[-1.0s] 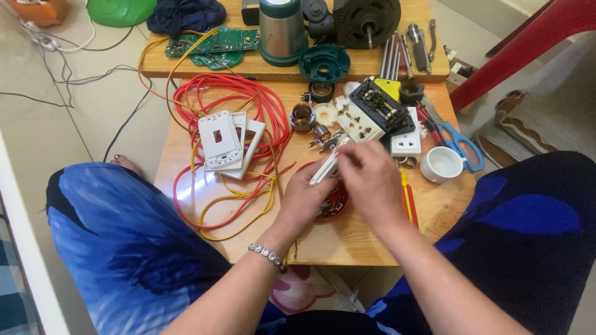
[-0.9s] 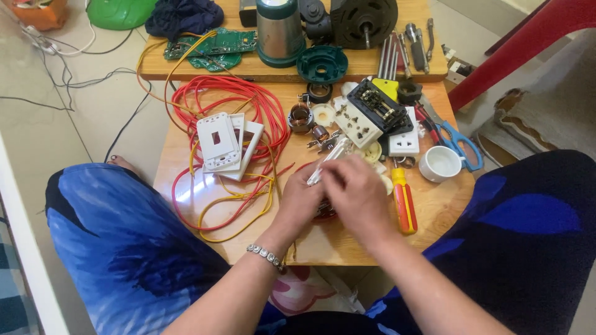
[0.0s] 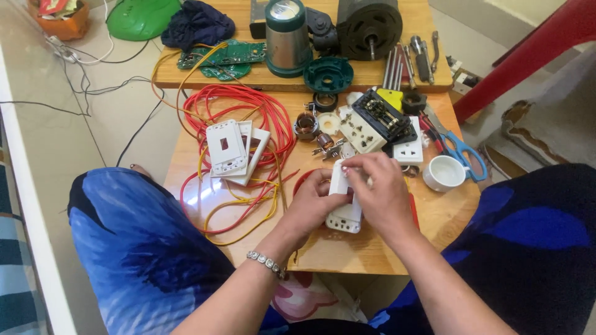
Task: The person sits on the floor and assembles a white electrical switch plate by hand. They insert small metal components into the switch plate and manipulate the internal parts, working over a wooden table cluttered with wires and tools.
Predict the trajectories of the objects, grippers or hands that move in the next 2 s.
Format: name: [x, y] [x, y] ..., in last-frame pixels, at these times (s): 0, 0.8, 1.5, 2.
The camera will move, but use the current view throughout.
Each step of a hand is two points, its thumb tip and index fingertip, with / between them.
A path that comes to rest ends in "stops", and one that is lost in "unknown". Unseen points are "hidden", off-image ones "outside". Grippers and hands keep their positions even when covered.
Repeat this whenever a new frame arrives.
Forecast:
white switch plate: [345, 197] [340, 200] [335, 191] [332, 190]
left hand: [355, 199]/[343, 179] [350, 186]/[344, 176] [340, 178]/[336, 168] [337, 177]/[331, 167]

